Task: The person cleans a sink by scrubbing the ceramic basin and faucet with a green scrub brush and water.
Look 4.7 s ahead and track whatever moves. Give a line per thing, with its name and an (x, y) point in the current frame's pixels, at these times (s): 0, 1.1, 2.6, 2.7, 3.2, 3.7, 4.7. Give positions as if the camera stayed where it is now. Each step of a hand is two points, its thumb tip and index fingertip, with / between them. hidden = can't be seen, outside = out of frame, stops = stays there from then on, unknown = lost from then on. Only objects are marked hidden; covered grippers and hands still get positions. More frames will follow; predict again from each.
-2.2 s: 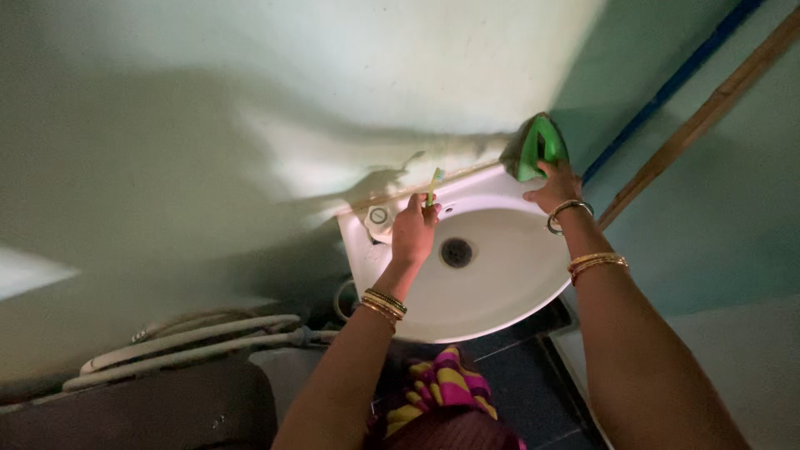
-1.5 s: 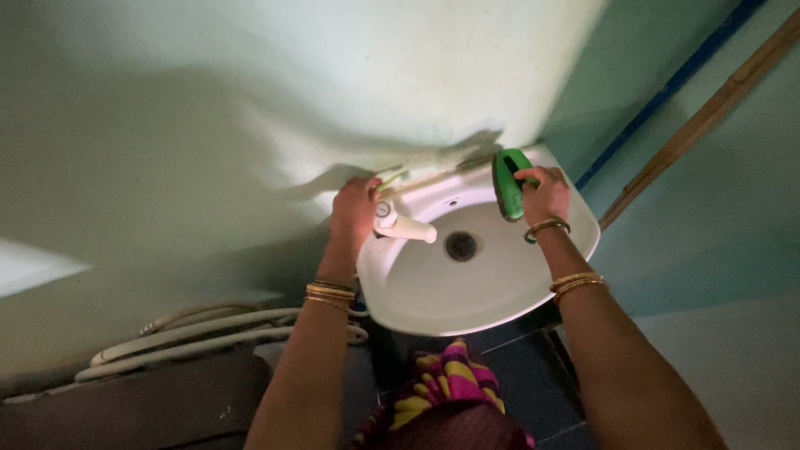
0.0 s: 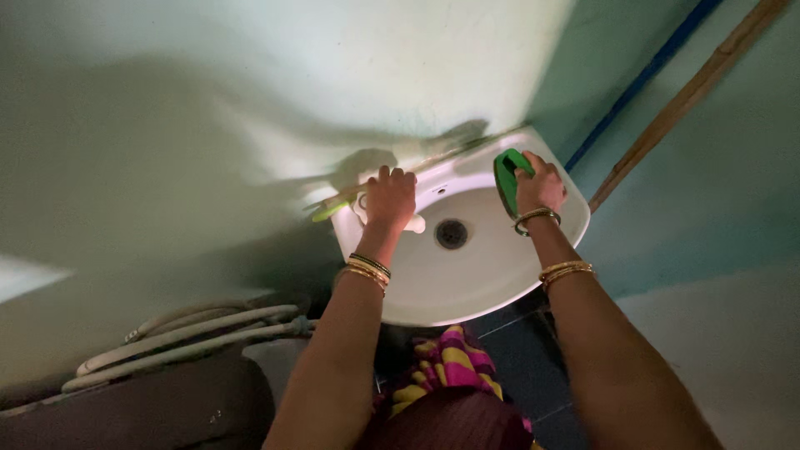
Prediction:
green scrub brush: (511, 180) (464, 192) (455, 184) (438, 192) (451, 190) (445, 194) (472, 176)
left hand: (412, 186)/(406, 188) (406, 195)/(404, 185) (409, 194)/(405, 191) (409, 194)/(406, 190) (410, 200)/(406, 198) stops
right hand: (520, 174)/(526, 156) (474, 180)/(475, 165) (470, 179)/(473, 153) (454, 186)/(451, 161) (469, 188)/(466, 165) (464, 189)/(459, 164) (481, 172)/(479, 152)

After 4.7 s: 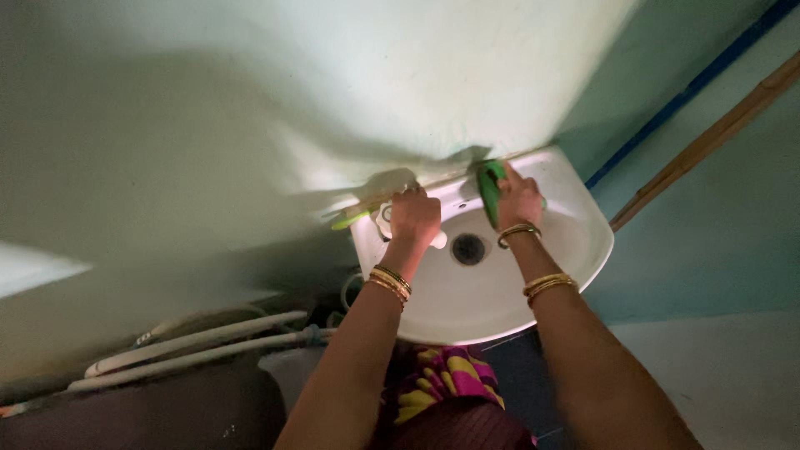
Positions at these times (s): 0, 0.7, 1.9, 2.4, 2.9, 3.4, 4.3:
green scrub brush: (491, 190) (534, 194) (523, 203) (512, 206) (506, 204) (523, 198) (525, 194)
left hand: (429, 214)/(425, 213) (437, 208)/(441, 191) (445, 213)/(455, 196) stops
right hand: (501, 187)/(500, 167) (539, 196)/(563, 167) (529, 202)/(534, 179) (525, 207)/(532, 181) (520, 204)/(529, 183) (538, 196)/(545, 177) (539, 189)/(548, 173)

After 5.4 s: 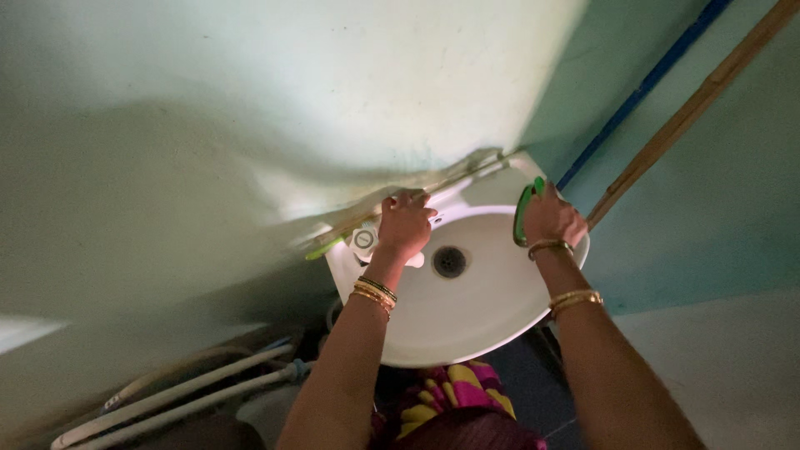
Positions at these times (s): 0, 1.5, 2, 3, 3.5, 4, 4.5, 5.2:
green scrub brush: (525, 210) (507, 181) (498, 188) (449, 220) (489, 211) (454, 222) (509, 205) (526, 204)
right hand: (540, 197)/(546, 184) (513, 170)/(524, 150) (504, 183)/(517, 156) (454, 220)/(462, 197) (490, 204)/(505, 198) (461, 218)/(468, 213) (513, 192)/(523, 196) (537, 189)/(548, 204)

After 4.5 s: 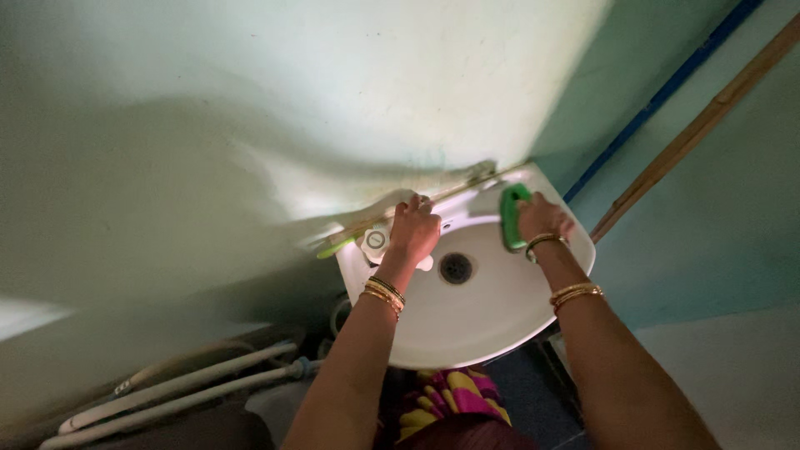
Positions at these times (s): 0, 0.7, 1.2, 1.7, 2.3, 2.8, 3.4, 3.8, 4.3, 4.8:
green scrub brush: (514, 215) (530, 215) (521, 205) (504, 216) (517, 205) (531, 221) (537, 225) (526, 209) (523, 191) (468, 217)
right hand: (518, 202)/(528, 207) (541, 200)/(551, 216) (533, 189)/(549, 197) (509, 201)/(521, 206) (527, 189)/(544, 196) (545, 204)/(562, 209) (548, 223)/(565, 220) (531, 226)/(543, 207) (534, 190)/(544, 168) (480, 208)/(480, 192)

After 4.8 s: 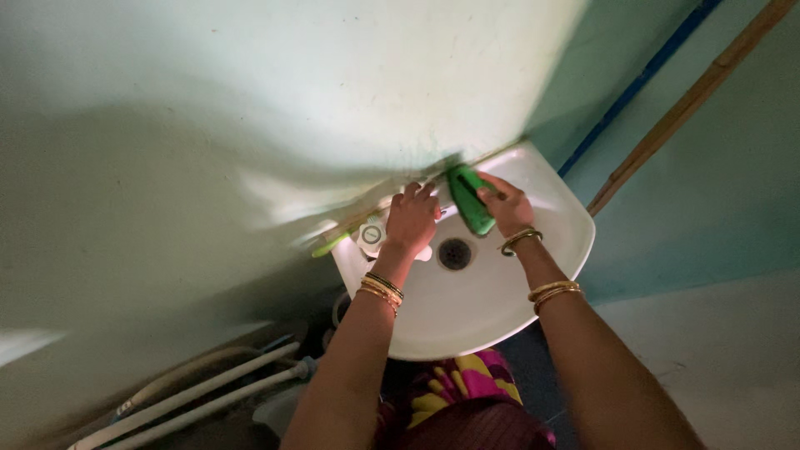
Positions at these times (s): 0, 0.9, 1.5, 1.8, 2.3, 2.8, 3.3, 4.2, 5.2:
green scrub brush: (470, 199) (509, 180) (515, 176) (475, 198) (483, 192) (529, 173) (538, 167) (520, 184) (548, 213)
left hand: (432, 215)/(433, 214) (433, 208)/(446, 194) (431, 209)/(446, 192) (429, 209)/(448, 180) (435, 216)/(448, 172) (443, 220)/(453, 180) (442, 218)/(451, 182) (442, 217)/(450, 178) (440, 215)/(450, 188)
right hand: (482, 189)/(482, 173) (520, 165)/(526, 151) (530, 162)/(539, 148) (494, 188)/(494, 174) (494, 189)/(496, 169) (543, 163)/(552, 150) (553, 160)/(568, 144) (533, 181)/(541, 168) (563, 203)/(568, 205)

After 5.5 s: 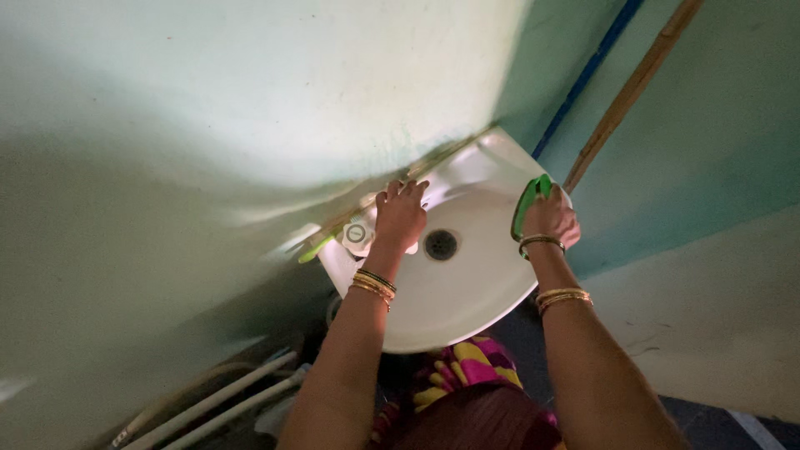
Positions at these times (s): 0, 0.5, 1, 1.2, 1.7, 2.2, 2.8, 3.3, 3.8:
green scrub brush: (528, 205) (509, 178) (482, 185) (465, 195) (469, 187) (481, 172) (568, 195) (552, 219) (547, 223)
left hand: (418, 206)/(424, 181) (419, 211)/(424, 186) (420, 204)/(428, 171) (412, 202)/(428, 170) (412, 202)/(422, 164) (415, 201)/(423, 166) (412, 200)/(427, 173) stops
right hand: (544, 198)/(548, 189) (518, 163)/(523, 156) (489, 174)/(493, 158) (473, 186)/(476, 171) (471, 183)/(471, 172) (489, 161)/(500, 137) (523, 170)/(525, 165) (510, 210)/(517, 208) (505, 220)/(512, 212)

